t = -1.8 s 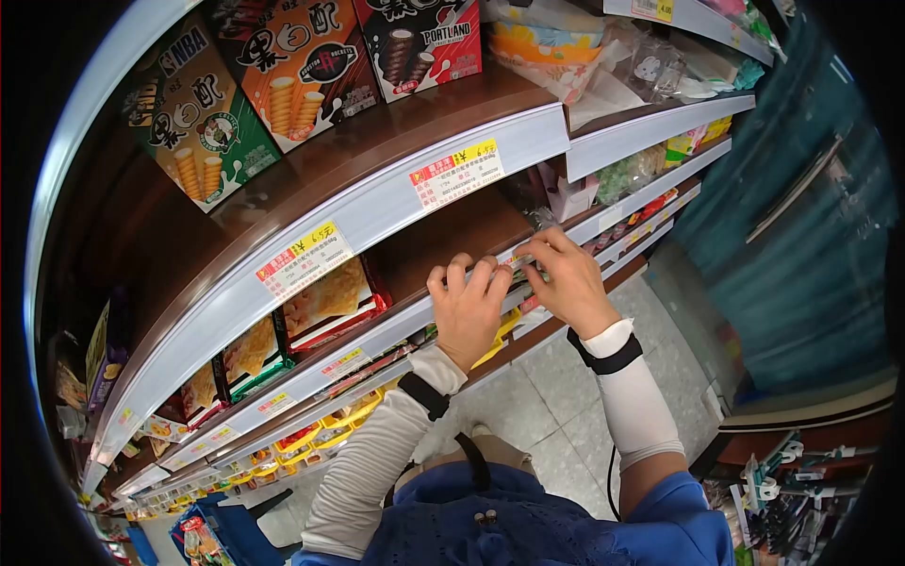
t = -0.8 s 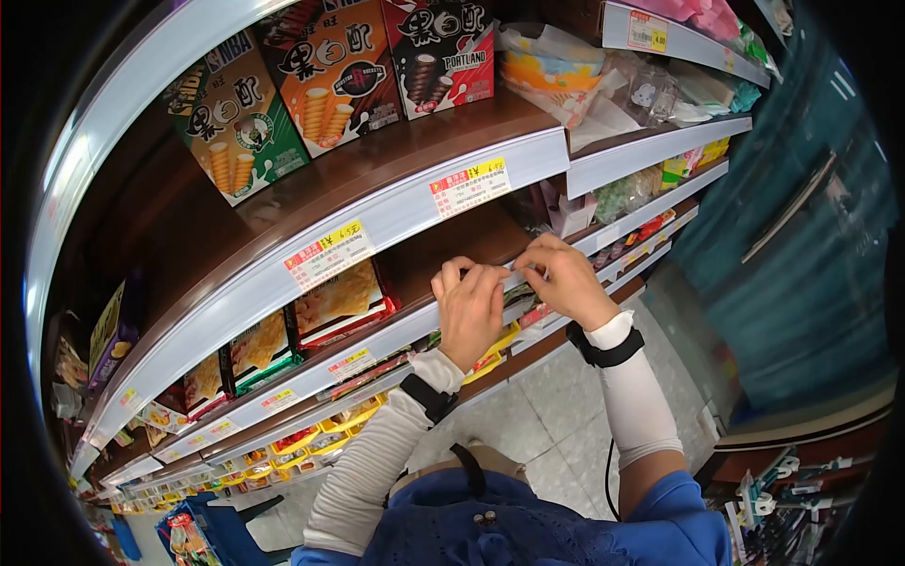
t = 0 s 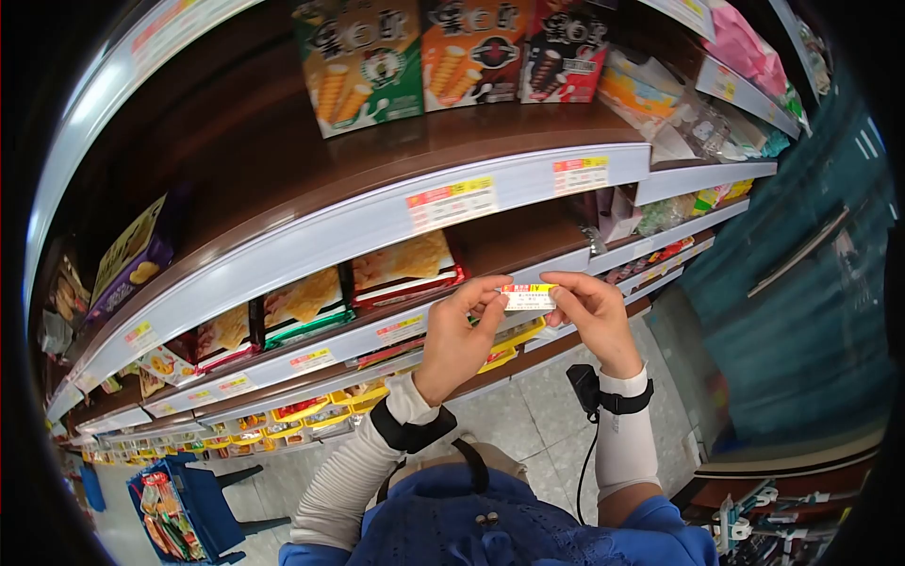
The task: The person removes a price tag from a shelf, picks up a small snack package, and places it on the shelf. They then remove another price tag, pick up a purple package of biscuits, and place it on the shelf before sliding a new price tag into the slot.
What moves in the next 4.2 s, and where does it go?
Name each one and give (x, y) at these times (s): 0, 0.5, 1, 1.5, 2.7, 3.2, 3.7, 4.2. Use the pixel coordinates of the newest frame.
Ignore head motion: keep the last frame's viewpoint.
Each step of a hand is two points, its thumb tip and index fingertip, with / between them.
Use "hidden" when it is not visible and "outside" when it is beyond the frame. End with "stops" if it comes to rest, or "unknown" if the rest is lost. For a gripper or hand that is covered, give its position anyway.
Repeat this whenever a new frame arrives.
white, red and yellow price tag: (529, 297) (385, 360) (276, 414) (272, 412) (192, 428) (141, 398) (149, 385) (151, 383)
left hand: (502, 299)/(505, 281) (344, 369)/(353, 346) (245, 419)/(249, 406) (247, 416)/(252, 401) (169, 430)/(172, 422) (128, 405)/(131, 401) (133, 389)/(137, 386) (135, 389)/(145, 389)
right hand: (554, 291)/(541, 276) (395, 363)/(389, 340) (273, 414)/(272, 393) (271, 419)/(264, 397) (190, 427)/(187, 416) (142, 401)/(141, 385) (154, 398)/(155, 380) (145, 382)/(150, 369)

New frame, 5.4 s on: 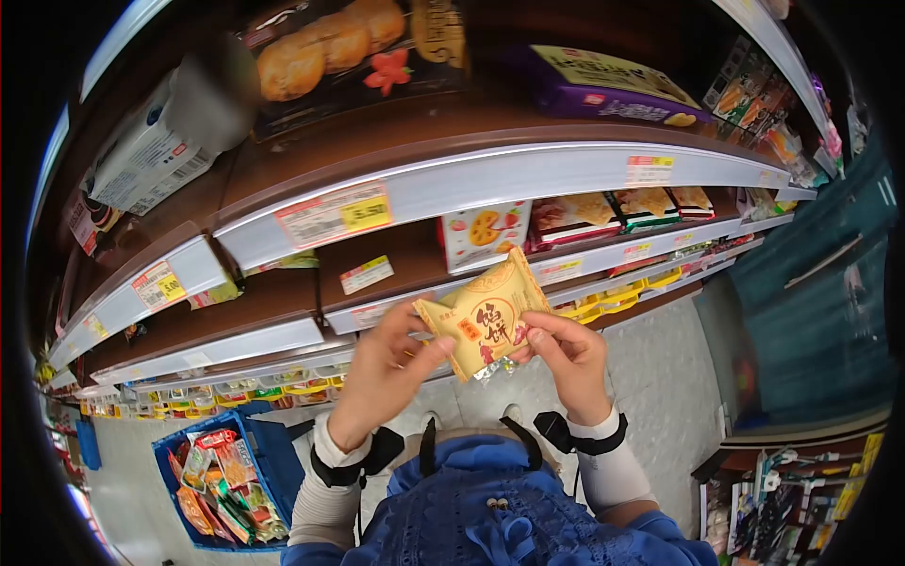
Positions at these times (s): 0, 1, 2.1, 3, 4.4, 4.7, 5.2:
small yellow pastry packet: (485, 317) (669, 306) (430, 348) (393, 276) (483, 318) (487, 317) (501, 324)
left hand: (438, 332)/(428, 301) (664, 313)/(656, 283) (387, 368)/(378, 330) (350, 273)/(347, 247) (364, 162)/(376, 164) (359, 160)/(371, 159) (376, 154)/(383, 152)
right hand: (532, 333)/(520, 314) (689, 320)/(697, 288) (462, 376)/(465, 340) (431, 304)/(428, 271) (540, 346)/(528, 319) (543, 347)/(530, 321) (556, 354)/(545, 327)

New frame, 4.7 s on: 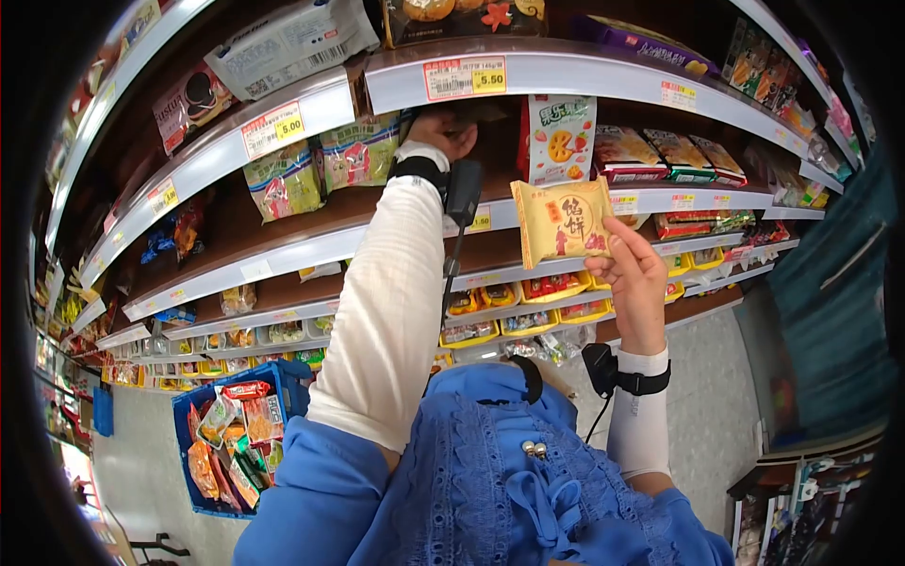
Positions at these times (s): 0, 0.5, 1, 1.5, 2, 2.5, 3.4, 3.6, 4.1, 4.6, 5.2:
small yellow pastry packet: (563, 221) (576, 227) (579, 227) (559, 229) (584, 235) (581, 232) (526, 225) (518, 222) (514, 224) (564, 240) (709, 258)
left hand: (445, 108)/(453, 111) (458, 105)/(463, 107) (453, 97)/(473, 113) (461, 122)/(470, 126) (459, 94)/(473, 99) (450, 85)/(473, 91) (445, 150)/(436, 147) (444, 149)/(438, 154) (435, 152)/(427, 150) (532, 247)/(530, 237) (691, 260)/(685, 255)
right hand: (615, 238)/(601, 221) (627, 245)/(615, 227) (631, 250)/(619, 230) (611, 246)/(599, 227) (630, 256)/(620, 237) (627, 252)/(616, 234) (576, 237)/(563, 221) (569, 232)/(558, 218) (563, 232)/(550, 218) (608, 266)/(599, 252) (735, 276)/(732, 261)

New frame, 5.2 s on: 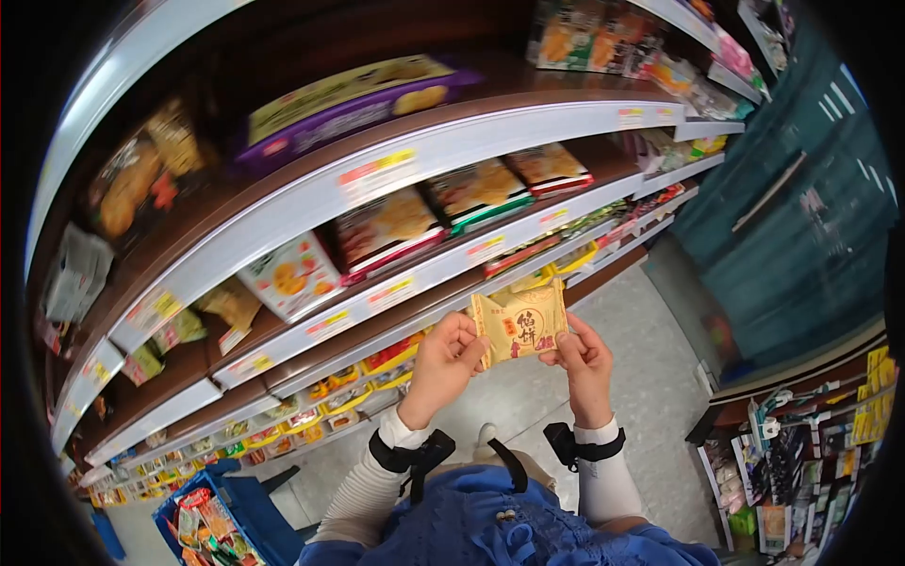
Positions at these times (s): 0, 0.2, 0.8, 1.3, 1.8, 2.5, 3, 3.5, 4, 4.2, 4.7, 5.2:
price tag with yellow price box: (252, 364) (252, 364) (252, 364) (252, 364) (252, 364) (252, 364) (252, 364) (252, 364) (254, 365) (254, 366) (248, 358) (395, 352)
small yellow pastry packet: (519, 324) (569, 293) (627, 199) (605, 163) (615, 163) hidden hidden hidden hidden hidden hidden (607, 159)
left hand: (487, 340)/(480, 334) (547, 302)/(540, 296) (616, 195)/(617, 166) (595, 160)/(593, 153) (614, 166)/(613, 161) (265, 372)/(257, 358) (242, 383)/(228, 362) (243, 381)/(236, 370) (243, 380)/(236, 375) (238, 380)/(234, 377) (226, 370)/(221, 367) (380, 352)/(373, 349)
right hand: (562, 334)/(563, 308) (612, 304)/(610, 282) (662, 215)/(657, 204) (629, 160)/(623, 154) (644, 174)/(641, 166) (332, 374)/(320, 364) (274, 374)/(258, 357) (266, 374)/(254, 357) (270, 371)/(260, 357) (266, 366)/(259, 354) (257, 355)/(257, 349) (404, 359)/(397, 345)

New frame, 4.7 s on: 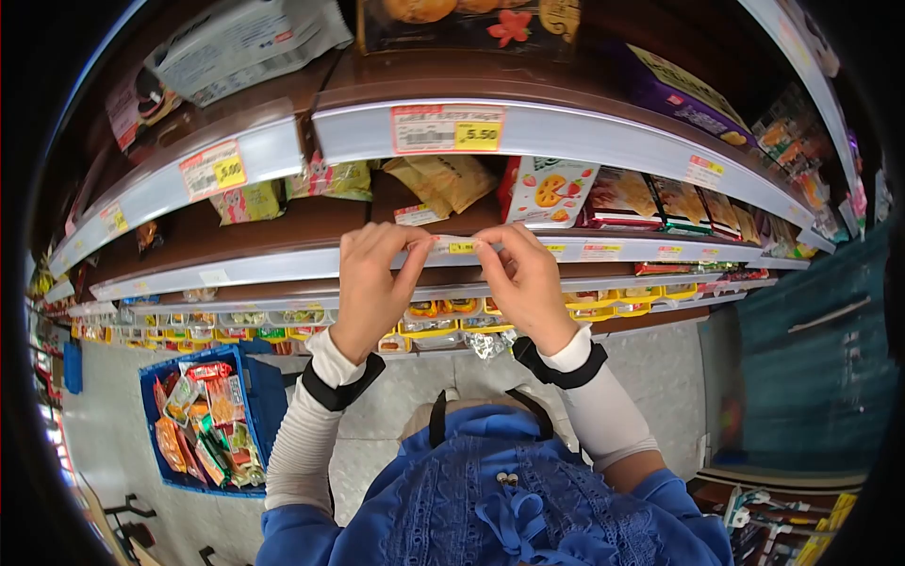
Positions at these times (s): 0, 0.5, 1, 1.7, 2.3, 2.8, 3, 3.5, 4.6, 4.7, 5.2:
price tag with yellow price box: (455, 246) (617, 304) (745, 288) (765, 256) (762, 248) (755, 253) (749, 254) (752, 252) hidden hidden hidden
left hand: (428, 248)/(421, 241) (614, 298)/(610, 293) (748, 289)/(746, 284) (739, 257)/(752, 247) (741, 260)/(754, 251) (746, 267)/(753, 259) (746, 269)/(753, 258) (742, 266)/(754, 253) (569, 305)/(573, 292) (519, 287)/(522, 275) (406, 171)/(402, 163)
right hand: (481, 248)/(480, 242) (628, 313)/(626, 298) (752, 297)/(752, 289) (774, 262)/(772, 255) (772, 254)/(771, 247) (765, 255)/(764, 251) (760, 259)/(758, 253) (761, 262)/(760, 252) (583, 294)/(576, 282) (545, 287)/(536, 270) (456, 245)/(466, 199)

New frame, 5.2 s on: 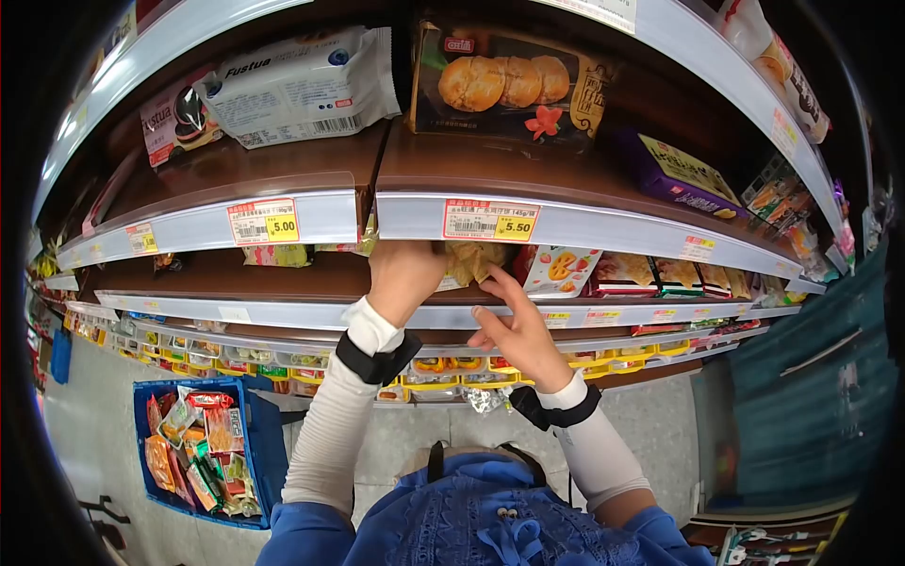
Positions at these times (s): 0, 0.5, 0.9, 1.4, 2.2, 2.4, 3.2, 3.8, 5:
small yellow pastry packet: (472, 260) (471, 261) (458, 275) (529, 351) (702, 391) (718, 395) (747, 331) (743, 289) (737, 286)
left hand: (435, 239)/(430, 231) (433, 235)/(431, 220) (413, 259)/(410, 251) (502, 332)/(500, 318) (706, 374)/(701, 379) (722, 377)/(717, 382) (747, 325)/(745, 310) (746, 287)/(744, 276) (740, 288)/(739, 279)
right hand: (478, 312)/(487, 270) (480, 307)/(483, 269) (480, 313)/(478, 298) (585, 344)/(587, 337) (733, 380)/(727, 378) (745, 386)/(739, 382) (767, 341)/(763, 332) (758, 299)/(758, 288) (750, 292)/(747, 284)

